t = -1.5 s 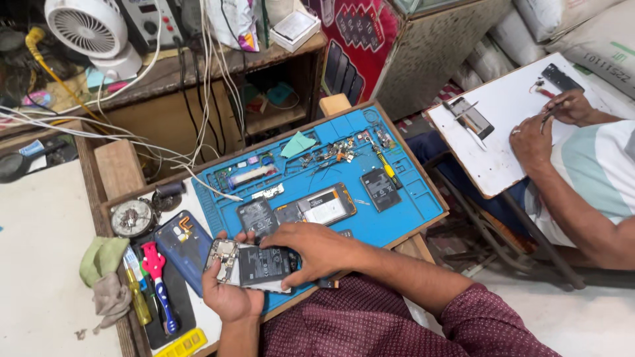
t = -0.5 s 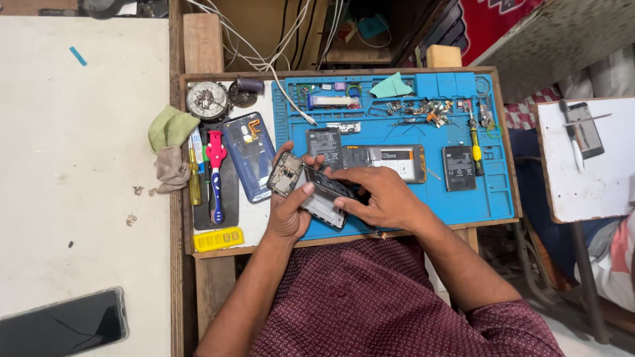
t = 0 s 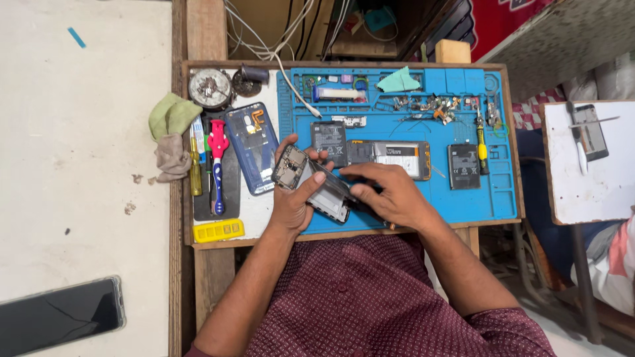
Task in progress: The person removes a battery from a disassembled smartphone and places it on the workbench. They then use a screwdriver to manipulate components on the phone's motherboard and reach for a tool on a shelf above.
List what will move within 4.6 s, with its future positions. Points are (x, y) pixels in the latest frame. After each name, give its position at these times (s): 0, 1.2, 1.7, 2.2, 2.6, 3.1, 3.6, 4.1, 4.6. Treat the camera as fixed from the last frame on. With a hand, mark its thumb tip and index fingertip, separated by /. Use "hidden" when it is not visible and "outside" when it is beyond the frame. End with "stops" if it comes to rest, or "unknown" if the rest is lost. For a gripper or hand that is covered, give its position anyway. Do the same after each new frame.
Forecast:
black phone battery: (334, 183) (342, 184) (337, 177) (333, 186) (328, 193) (332, 193) (335, 191) (336, 178) (361, 170)
left hand: (324, 176)/(298, 135) (329, 174)/(297, 140) (322, 171)/(298, 142) (293, 163)/(299, 140) (276, 173)/(303, 144) (263, 180)/(302, 145) (262, 175)/(300, 144) (259, 173)/(298, 145) (258, 172)/(298, 144)
right hand: (350, 188)/(344, 168) (354, 212)/(358, 199) (369, 212)/(355, 208) (342, 206)/(348, 161) (343, 220)/(332, 183) (331, 219)/(324, 175) (334, 214)/(318, 165) (351, 197)/(325, 159) (377, 170)/(346, 148)

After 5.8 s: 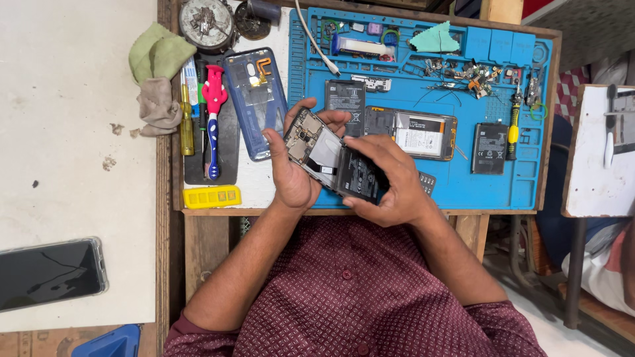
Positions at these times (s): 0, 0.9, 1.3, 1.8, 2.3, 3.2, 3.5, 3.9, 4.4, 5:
black phone battery: (361, 176) (339, 159) (341, 155) (346, 153) (347, 158) (348, 161) (344, 160) (337, 164) stops
left hand: (262, 131)/(314, 99) (261, 129)/(313, 97) (261, 126)/(314, 97) (264, 124)/(318, 96) (279, 141)/(325, 104) (279, 153)/(323, 107) (277, 155)/(323, 106) (301, 136)/(322, 101) stops
right hand: (347, 201)/(351, 139) (334, 182)/(319, 137) (340, 181)/(320, 137) (343, 181)/(323, 135) (343, 183)/(326, 139) (334, 190)/(336, 150) (323, 190)/(319, 161) (318, 184)/(314, 158) stops

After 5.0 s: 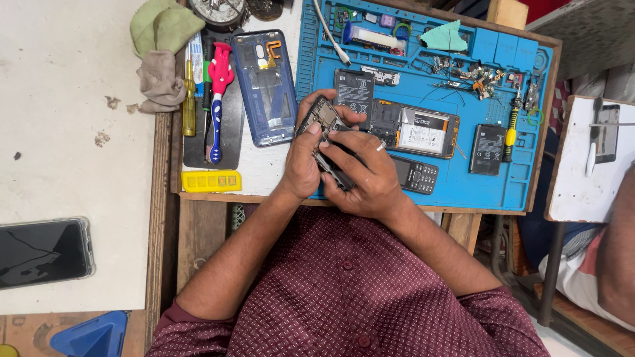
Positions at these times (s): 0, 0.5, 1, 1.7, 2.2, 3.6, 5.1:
right hand: (325, 173)/(324, 146) (323, 172)/(323, 146) (324, 170)/(323, 143) (324, 167)/(321, 142) (325, 170)/(323, 143) (322, 162)/(321, 139) (334, 166)/(330, 133)

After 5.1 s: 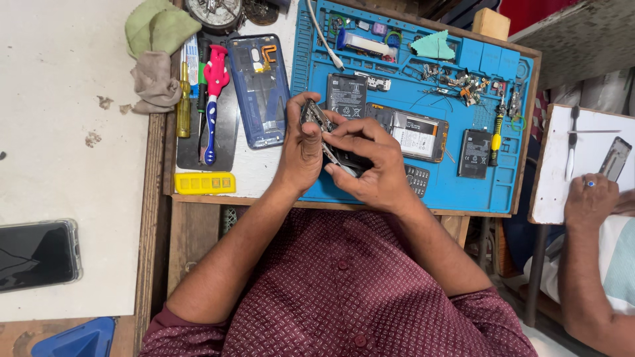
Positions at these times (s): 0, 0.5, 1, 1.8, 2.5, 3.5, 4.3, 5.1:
opened smartphone with exposed motherboard: (326, 139) (326, 139) (329, 141) (331, 142) (337, 150) (341, 151) (339, 155) (329, 156)
black phone battery: (350, 155) (350, 156) (347, 158) (348, 159) (356, 148) (361, 159) (391, 150) (353, 158)
left hand: (307, 130)/(318, 96) (308, 129)/(318, 95) (311, 135)/(320, 98) (314, 141)/(322, 97) (314, 155)/(321, 94) (327, 174)/(330, 102) (323, 167)/(327, 102) (313, 166)/(329, 106)
right hand: (329, 169)/(326, 136) (330, 168)/(327, 135) (331, 167)/(327, 140) (327, 167)/(330, 142) (337, 194)/(353, 119) (360, 187)/(348, 134) (425, 155)/(371, 116) (348, 178)/(336, 132)

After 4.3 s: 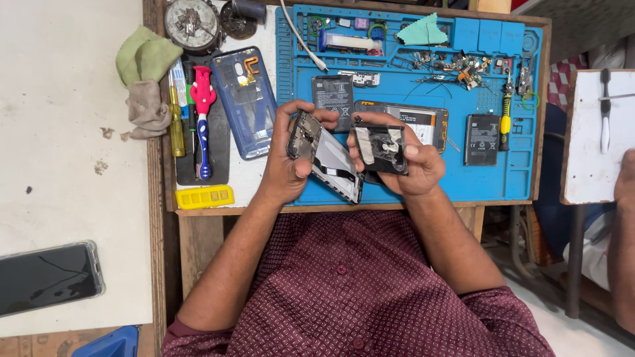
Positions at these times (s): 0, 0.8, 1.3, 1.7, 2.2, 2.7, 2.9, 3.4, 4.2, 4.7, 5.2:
opened smartphone with exposed motherboard: (324, 159) (315, 161) (315, 162) (316, 161) (316, 161) (332, 167) (333, 175) (332, 179) (333, 179) (333, 177) (335, 184)
black phone battery: (380, 148) (342, 159) (343, 161) (343, 162) (343, 166) (355, 165) (352, 168) (351, 168) (353, 176) (355, 170) (349, 162)
left hand: (304, 174)/(312, 106) (294, 174)/(313, 110) (295, 175)/(314, 110) (296, 175)/(314, 111) (298, 173)/(313, 111) (328, 184)/(328, 137) (321, 166)/(324, 147) (306, 168)/(323, 154) (317, 175)/(321, 162) (312, 172)/(321, 159) (298, 175)/(311, 162)
right hand: (413, 151)/(358, 115) (340, 180)/(323, 135) (344, 184)/(323, 141) (342, 185)/(323, 141) (339, 199)/(324, 141) (352, 201)/(333, 146) (352, 204)/(334, 148) (356, 206)/(340, 154) (339, 195)/(332, 175) (363, 177)/(344, 166) (453, 146)/(456, 129)

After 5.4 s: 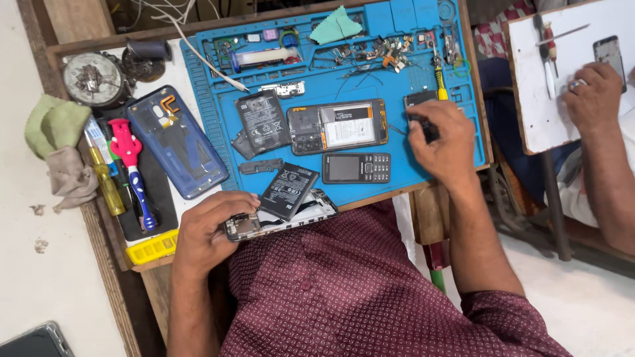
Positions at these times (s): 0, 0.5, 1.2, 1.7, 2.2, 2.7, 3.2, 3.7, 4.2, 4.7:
opened smartphone with exposed motherboard: (280, 217) (282, 218) (275, 214) (278, 212) (267, 226) (265, 225) (267, 223) (269, 224) (272, 222) (273, 213)
black phone battery: (288, 191) (285, 191) (280, 188) (284, 187) (282, 189) (280, 188) (278, 186) (278, 188) (276, 189) (274, 181)
left hand: (252, 221)/(250, 207) (252, 227)/(249, 209) (227, 228)/(239, 210) (225, 229)/(245, 202) (242, 236)/(246, 215) (241, 233)/(245, 207) (240, 231)/(245, 207) (264, 243)/(245, 225) (260, 235)/(246, 220) (252, 229)/(237, 212)
right hand: (412, 124)/(410, 109) (393, 130)/(389, 117) (386, 127)/(389, 118) (337, 181)/(331, 172) (301, 230)/(279, 204) (299, 228)/(280, 203) (297, 226)/(279, 199) (301, 228)/(281, 203) (298, 223)/(280, 202) (291, 216)/(279, 191)

